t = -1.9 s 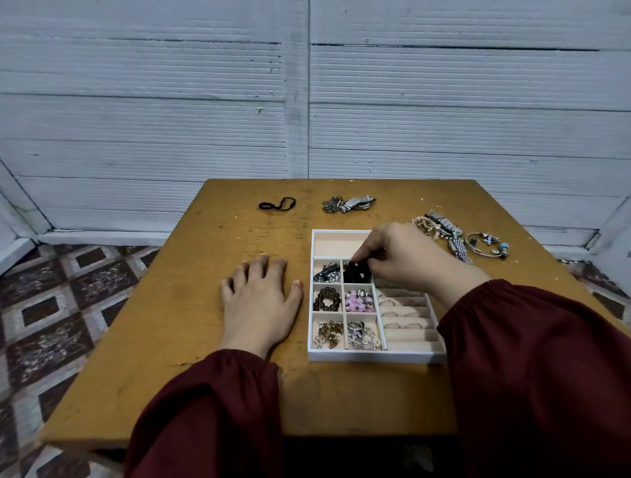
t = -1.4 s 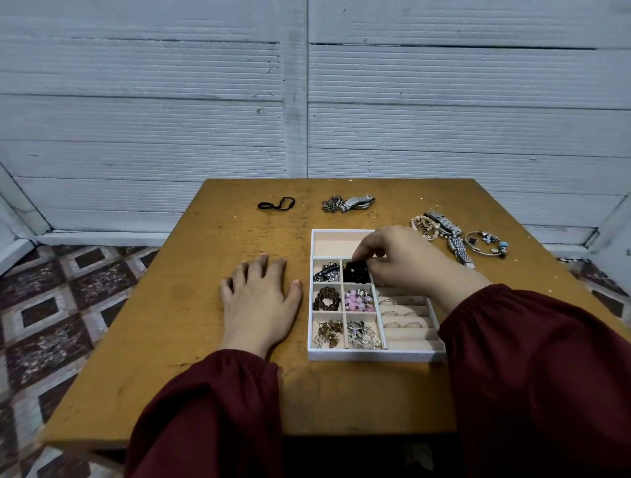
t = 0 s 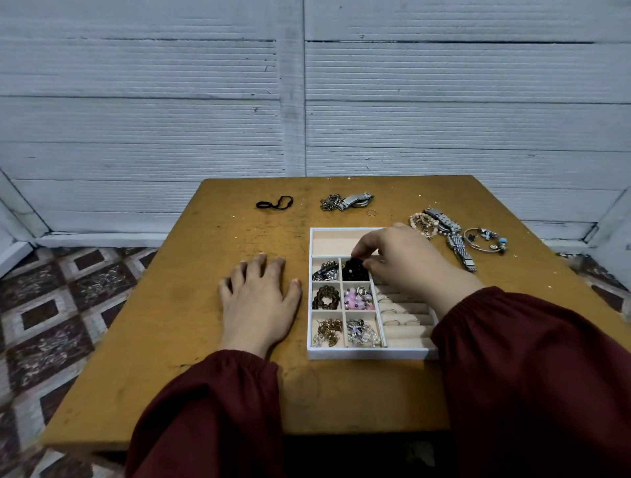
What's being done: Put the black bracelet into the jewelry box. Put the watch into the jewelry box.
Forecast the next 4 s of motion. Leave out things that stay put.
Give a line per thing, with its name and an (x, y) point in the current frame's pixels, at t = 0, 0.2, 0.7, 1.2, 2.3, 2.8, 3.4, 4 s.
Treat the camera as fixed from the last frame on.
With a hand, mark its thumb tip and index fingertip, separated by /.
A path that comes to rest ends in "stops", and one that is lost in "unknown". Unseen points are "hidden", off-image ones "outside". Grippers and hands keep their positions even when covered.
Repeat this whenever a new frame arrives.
black cord bracelet: (275, 204) (275, 204) (275, 204) (275, 204) (277, 203) (281, 203) (298, 196) (301, 198)
silver watch with white dial: (356, 200) (356, 200) (356, 200) hidden (341, 209) (343, 208) (355, 202) (348, 191)
left hand: (296, 275)/(281, 252) (296, 275)/(281, 252) (297, 273)/(282, 251) (279, 234)/(281, 224) (258, 203)/(258, 192) (262, 201)/(263, 201) (289, 201)/(290, 192) (289, 199)/(291, 193)
right hand: (365, 255)/(350, 250) (366, 256)/(351, 251) (357, 245)/(348, 245) (344, 210)/(335, 205) (326, 197)/(335, 199) (331, 196)/(330, 202) (360, 207)/(346, 198) (354, 190)/(356, 196)

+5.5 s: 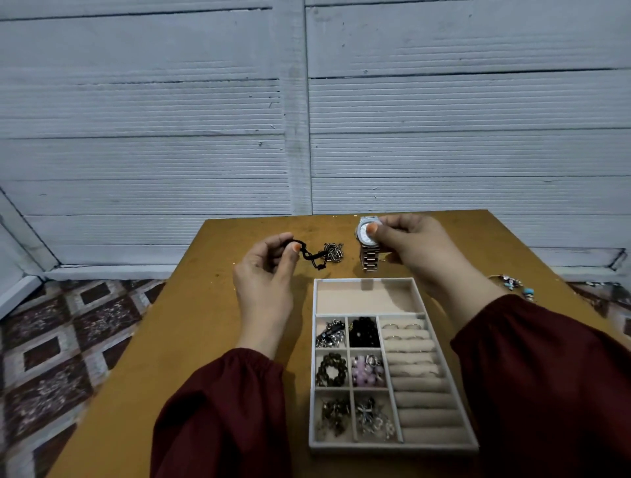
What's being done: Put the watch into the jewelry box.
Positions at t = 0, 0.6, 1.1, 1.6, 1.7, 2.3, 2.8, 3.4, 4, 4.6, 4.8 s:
black cord bracelet: (310, 254) (329, 335) (321, 421) (333, 436) (334, 435) (341, 426) (341, 428) (342, 422) stops
silver watch with white dial: (369, 238) (414, 306) (429, 359) (440, 376) (438, 376) (435, 377) (437, 381) (435, 389) (443, 385) (450, 389) (453, 388)
left hand: (294, 246)/(292, 234) (306, 319)/(304, 307) (298, 389)/(305, 385) (325, 397)/(334, 394) (326, 402)/(338, 395) (339, 412)/(341, 411) (330, 422)/(343, 417) (328, 428)/(341, 414) (337, 410)/(323, 411) (348, 410)/(336, 409) (339, 415)/(341, 415)
right hand: (367, 226)/(366, 225) (414, 291)/(415, 285) (432, 343)/(435, 334) (438, 357)/(453, 357) (436, 359)/(447, 357) (437, 366)/(439, 353) (438, 369)/(440, 355) (435, 374)/(441, 366) (445, 373)/(448, 361) (448, 368)/(467, 370) (451, 369)/(466, 371)

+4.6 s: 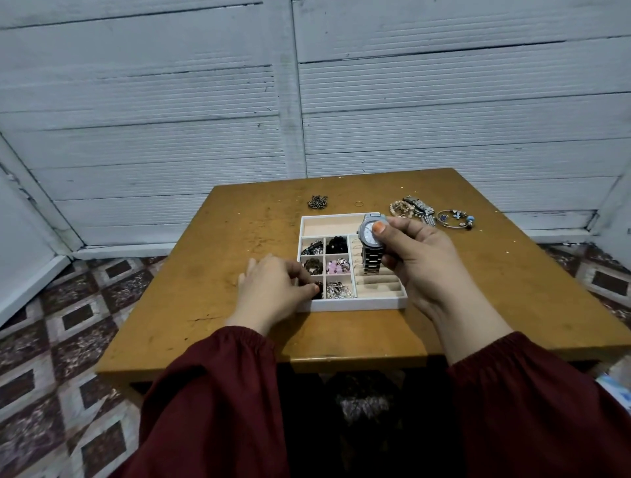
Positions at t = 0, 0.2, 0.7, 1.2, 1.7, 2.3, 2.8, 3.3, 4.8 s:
silver watch with white dial: (372, 237) (374, 236) (372, 239) (357, 230) (321, 200) (307, 214) (306, 214) (306, 222) (308, 226)
left hand: (320, 281)/(312, 281) (314, 285)/(314, 281) (305, 283)/(304, 277) (292, 254)/(294, 253) (283, 237)/(282, 231) (285, 230)/(276, 219) stops
right hand: (371, 225)/(380, 222) (373, 226)/(380, 223) (371, 229)/(375, 224) (355, 221)/(361, 216) (320, 193)/(326, 189) (304, 210)/(310, 207) (307, 209)/(307, 209) (311, 223)/(307, 216) (315, 229)/(314, 221)

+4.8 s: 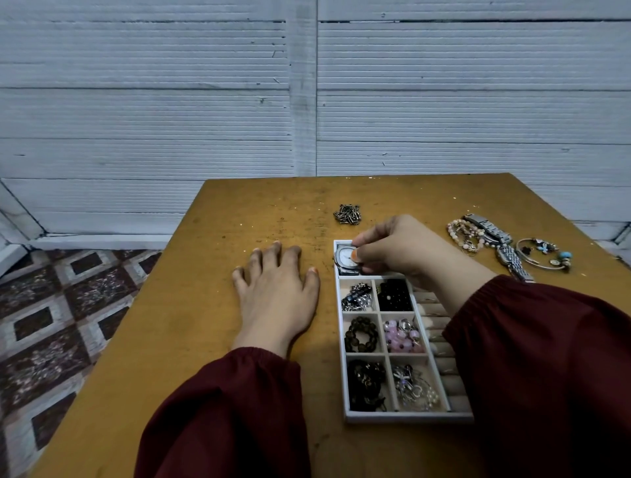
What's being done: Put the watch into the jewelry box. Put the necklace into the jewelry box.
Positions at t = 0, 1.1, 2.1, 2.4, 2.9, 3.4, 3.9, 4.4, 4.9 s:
silver watch with white dial: (347, 258) (348, 251) (349, 248) stops
left hand: (311, 262)/(297, 241) (311, 262)/(296, 240) (311, 262)/(296, 241) (311, 262)/(296, 241) (310, 262)/(296, 242) (330, 256)/(329, 232) (512, 256)/(514, 233) (475, 231)/(476, 230) (464, 232)/(464, 231)
right hand: (356, 261)/(356, 251) (353, 253)/(351, 240) (351, 259)/(346, 234) (349, 262)/(349, 233) (363, 256)/(365, 229) (434, 268)/(431, 244) (566, 282)/(576, 262) (562, 250)/(560, 230) (564, 242)/(556, 228)

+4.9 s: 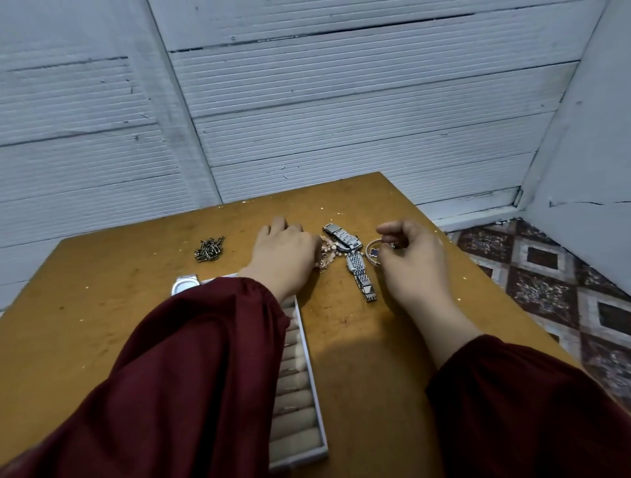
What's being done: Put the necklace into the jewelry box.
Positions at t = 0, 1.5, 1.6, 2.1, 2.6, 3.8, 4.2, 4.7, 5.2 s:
peach and white beaded bracelet: (324, 252) (311, 214) (305, 214) (305, 228) (332, 217) (294, 237) (292, 245) (263, 262) (159, 311)
thin chain necklace with blue charm: hidden (316, 269) (316, 269) (316, 269) (314, 267) (328, 277) (326, 280) (312, 291) (239, 334)
left hand: (311, 248)/(317, 245) (287, 186)/(295, 189) (282, 187)/(290, 189) (285, 205)/(291, 201) (314, 193)/(322, 184) (285, 213)/(293, 199) (281, 215)/(290, 200) (248, 229)/(245, 208) (111, 296)/(124, 264)
right hand: (383, 244)/(373, 232) (314, 248)/(322, 251) (318, 247)/(323, 248) (333, 234)/(337, 243) (312, 259)/(320, 246) (334, 261)/(337, 262) (330, 267)/(335, 261) (308, 291)/(317, 278) (248, 319)/(254, 309)

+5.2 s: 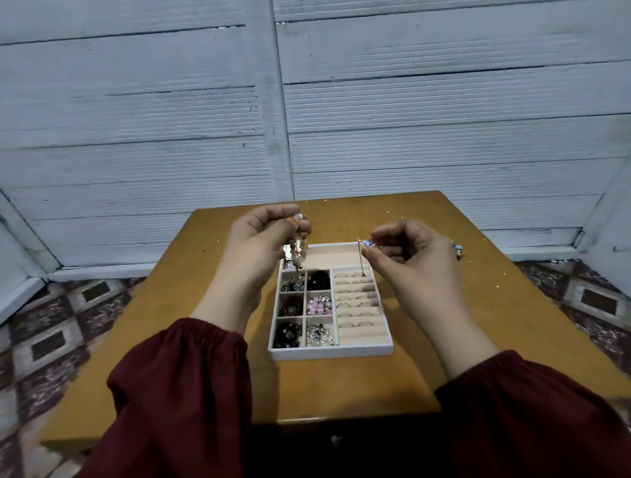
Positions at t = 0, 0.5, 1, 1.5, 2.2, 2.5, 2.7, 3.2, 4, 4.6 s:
peach and white beaded bracelet: (295, 246) (286, 282) (319, 314) (319, 325) (323, 323) (320, 328) (321, 326) (321, 328) stops
thin chain necklace with blue charm: (367, 245) (331, 251) (340, 246) (352, 247) (354, 247) (357, 247) (358, 245) (364, 247) stops
left hand: (294, 222)/(300, 207) (283, 256)/(283, 244) (308, 295)/(318, 288) (306, 318)/(312, 292) (318, 318)/(315, 315) (316, 290)/(322, 291) (331, 292)/(344, 287) (331, 301)/(333, 299) (314, 329)/(319, 328) (304, 314)/(311, 314)
right hand: (362, 249)/(373, 237) (328, 252)/(338, 242) (336, 246)/(348, 237) (348, 248)/(359, 237) (350, 247)/(362, 239) (354, 248)/(366, 239) (356, 247)/(368, 238) (362, 249)/(374, 242) stops

